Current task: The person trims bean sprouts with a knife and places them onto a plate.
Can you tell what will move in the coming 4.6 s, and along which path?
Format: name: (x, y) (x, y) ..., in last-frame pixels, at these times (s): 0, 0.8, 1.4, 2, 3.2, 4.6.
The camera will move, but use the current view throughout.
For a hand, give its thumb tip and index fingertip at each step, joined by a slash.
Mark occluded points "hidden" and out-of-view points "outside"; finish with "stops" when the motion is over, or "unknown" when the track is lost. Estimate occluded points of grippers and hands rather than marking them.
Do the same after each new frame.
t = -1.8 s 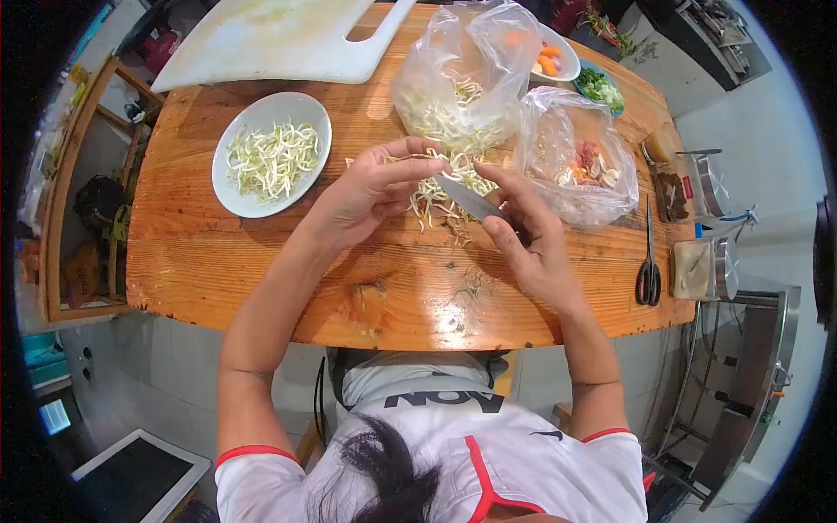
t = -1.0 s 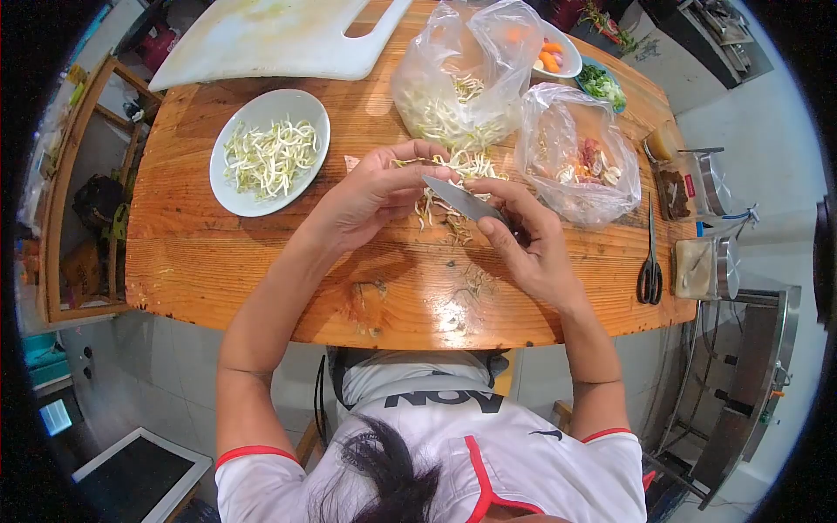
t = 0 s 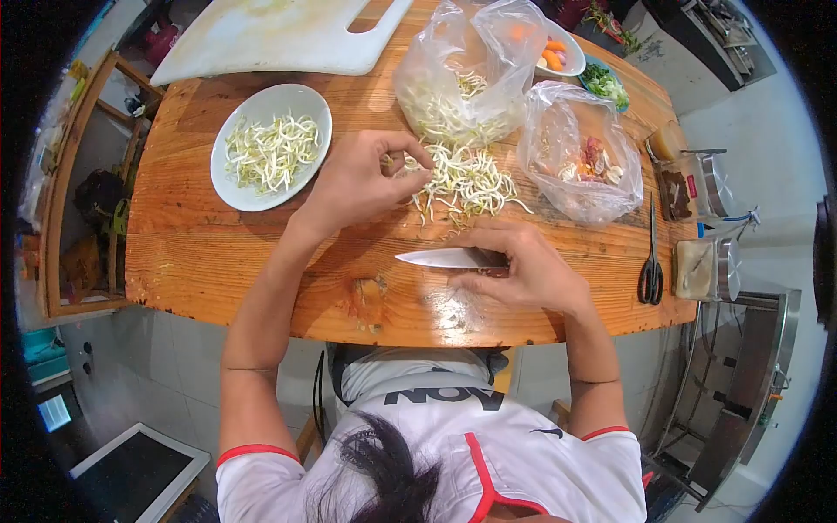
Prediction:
small kitchen knife: (460, 259) (507, 180) (484, 200) (478, 198) (481, 246) (470, 223)
handful of bean sprouts: (398, 162) (396, 164) (396, 161) (403, 171) (422, 194) (427, 195)
left hand: (419, 177)/(415, 172) (429, 177)/(428, 167) (443, 170)/(447, 153) (450, 186)/(460, 178) (442, 163)/(447, 165) (450, 192)/(459, 182)
right hand: (465, 281)/(455, 242) (513, 196)/(504, 161) (480, 219)/(490, 157) (480, 218)/(477, 177) (475, 260)/(477, 229) (472, 242)/(475, 205)

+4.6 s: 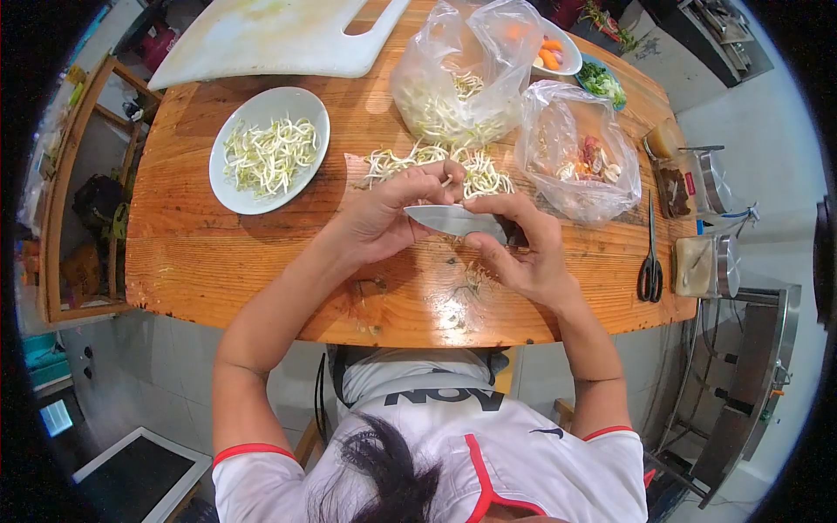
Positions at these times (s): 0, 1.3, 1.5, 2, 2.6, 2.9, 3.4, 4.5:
small kitchen knife: (468, 224) (450, 235) (418, 216) (526, 149) (478, 151) (467, 166) (468, 176) (492, 157)
handful of bean sprouts: (425, 196) (340, 127) (341, 130) (388, 162) (398, 162) (401, 164) (399, 193) (386, 166)
left hand: (447, 193)/(457, 183) (333, 85)/(355, 93) (338, 86)/(358, 94) (428, 141)/(435, 138) (444, 169)/(448, 164) (442, 168)/(444, 172) (437, 173)/(446, 170) (413, 132)/(412, 150)
right hand: (470, 242)/(473, 205) (456, 236)/(446, 202) (443, 222)/(424, 193) (474, 161)/(477, 155) (488, 159)/(470, 155) (475, 170)/(456, 163) (472, 173)/(459, 167) (470, 176)/(475, 170)

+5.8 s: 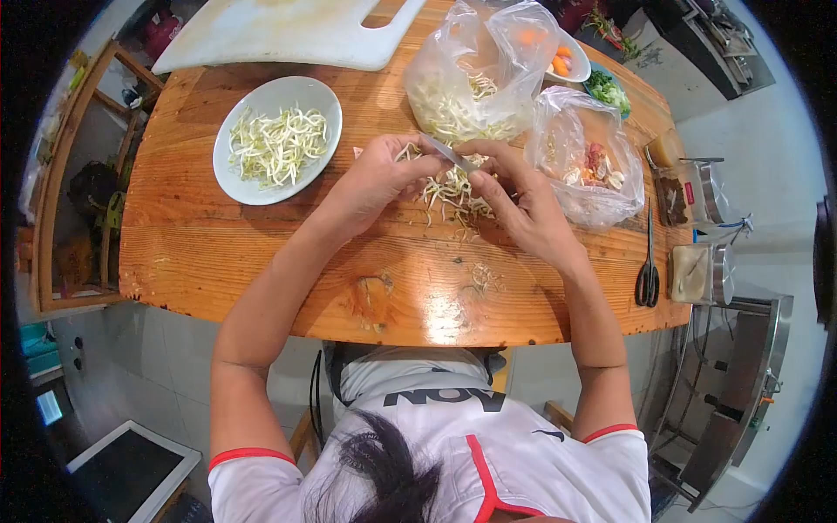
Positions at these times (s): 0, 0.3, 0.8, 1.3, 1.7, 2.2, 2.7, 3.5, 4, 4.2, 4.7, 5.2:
small kitchen knife: (460, 161) (468, 159) (471, 189) (497, 170) (458, 170) (457, 163) (474, 195) (501, 184) (505, 159) (469, 167) (509, 171) (446, 232)
handful of bean sprouts: (409, 154) (417, 160) (388, 148) (411, 162) (405, 151) (408, 153) (380, 143) (412, 165) (409, 160) (408, 153) (414, 158) (384, 149)
left hand: (444, 163)/(452, 163) (449, 166)/(455, 166) (399, 119)/(415, 129) (457, 178)/(451, 180) (439, 160)/(449, 159) (444, 169)/(449, 166) (393, 112)/(403, 114) (454, 179)/(450, 183) (452, 175)/(444, 182) (450, 164)/(446, 173) (452, 164)/(452, 176) (390, 113)/(395, 128)
right hand: (474, 174)/(468, 153) (476, 170)/(474, 158) (466, 198)/(474, 183) (471, 184)/(479, 164) (473, 181)/(459, 151) (472, 178)/(464, 157) (470, 209)/(478, 197) (480, 206)/(485, 192) (501, 166)/(495, 141) (481, 183)/(474, 152) (477, 188)/(482, 176) (462, 239)/(447, 212)

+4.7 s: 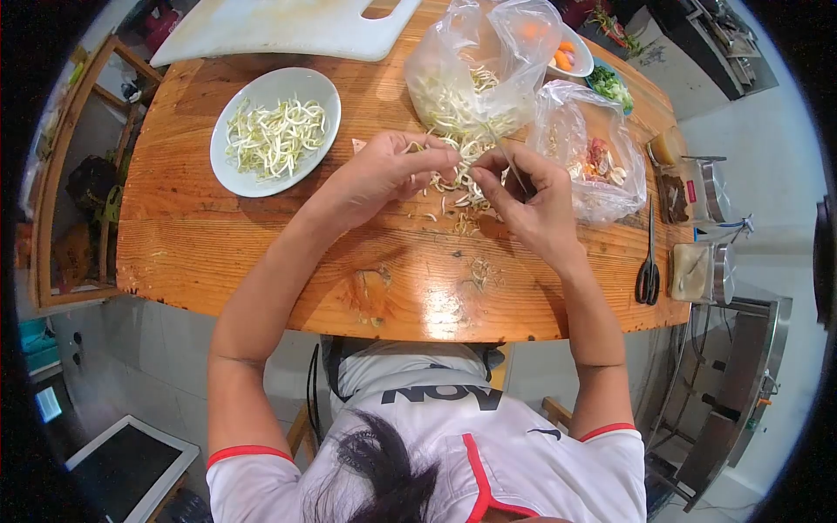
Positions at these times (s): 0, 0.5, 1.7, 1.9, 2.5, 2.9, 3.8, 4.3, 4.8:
small kitchen knife: (510, 163) (446, 225) (518, 169) (517, 170) (479, 163) (475, 171) (451, 214) (508, 184) (524, 161)
handful of bean sprouts: (413, 149) (383, 141) (423, 160) (425, 159) (419, 153) (424, 160) (387, 138) (415, 156) (420, 160)
left hand: (452, 156)/(452, 168) (390, 104)/(395, 119) (472, 177)/(474, 179) (471, 174)/(474, 178) (462, 162)/(463, 171) (461, 171)/(462, 179) (403, 102)/(412, 122) (453, 162)/(454, 176) (456, 188)/(446, 188)
right hand: (478, 180)/(482, 169) (461, 233)/(447, 205) (477, 176)/(487, 178) (481, 174)/(489, 161) (495, 171)/(472, 157) (490, 171)/(472, 169) (462, 223)/(451, 192) (462, 206)/(479, 197) (480, 189)/(488, 190)

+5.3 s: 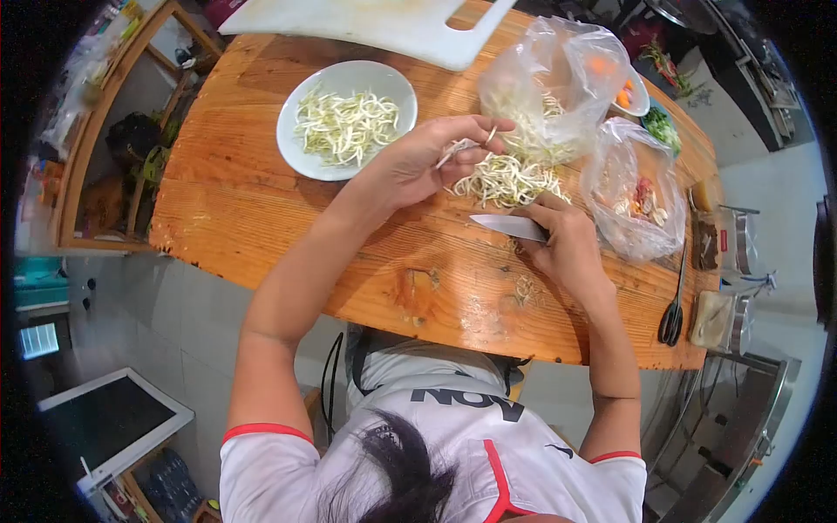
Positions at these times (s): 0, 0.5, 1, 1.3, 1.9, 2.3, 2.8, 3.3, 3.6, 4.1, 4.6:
small kitchen knife: (518, 228) (513, 225) (521, 223) (589, 202) (615, 184) (577, 232) (570, 177) (541, 181) (538, 179) (555, 170) (534, 230)
handful of bean sprouts: (460, 148) (465, 162) (469, 166) (466, 159) (496, 178) (486, 203) (483, 195) (480, 193) (478, 194) (445, 127) (363, 116)
left hand: (488, 132)/(506, 130) (492, 132)/(495, 152) (500, 139)/(508, 159) (489, 126)/(492, 150) (535, 192)/(530, 200) (527, 186)/(535, 203) (528, 184)/(533, 179) (521, 176)/(521, 173) (522, 182)/(524, 181) (493, 129)/(507, 125) (369, 61)/(378, 100)
right hand: (525, 245)/(519, 215) (521, 240)/(516, 214) (532, 236)/(530, 215) (551, 198)/(556, 199) (564, 189)/(567, 184) (538, 208)/(550, 194) (583, 191)/(576, 163) (552, 202)/(547, 173) (551, 203)/(546, 179) (573, 192)/(554, 188) (543, 232)/(540, 239)

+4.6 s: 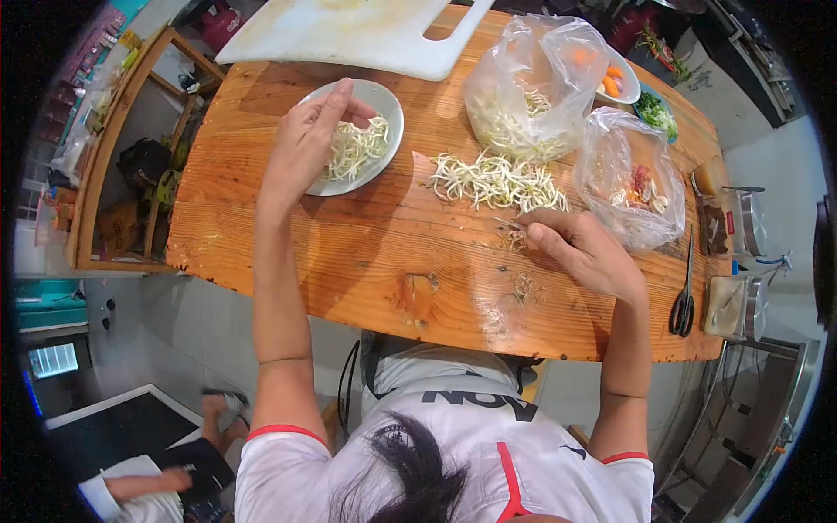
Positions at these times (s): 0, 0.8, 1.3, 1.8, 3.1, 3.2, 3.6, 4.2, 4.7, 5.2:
small kitchen knife: (523, 228) (567, 200) (567, 198) (568, 198) (589, 199) (585, 199) (572, 202) (621, 185) (596, 194) (593, 182)
left hand: (348, 83)/(364, 117) (379, 139)/(366, 112) (359, 143)/(372, 127) (365, 153)/(358, 136) (537, 222)/(537, 209) (531, 220)/(530, 208) (532, 219)/(531, 208) (581, 5)/outside (547, 210)/(546, 201) (526, 188)/(523, 180)
right hand: (529, 229)/(531, 236) (547, 217)/(557, 206) (573, 230)/(586, 216) (581, 232)/(587, 206) (557, 211)/(567, 202) (557, 212)/(566, 203) (552, 209)/(563, 207) (580, 178)/(573, 183) (561, 188)/(565, 197) (601, 176)/(572, 164)

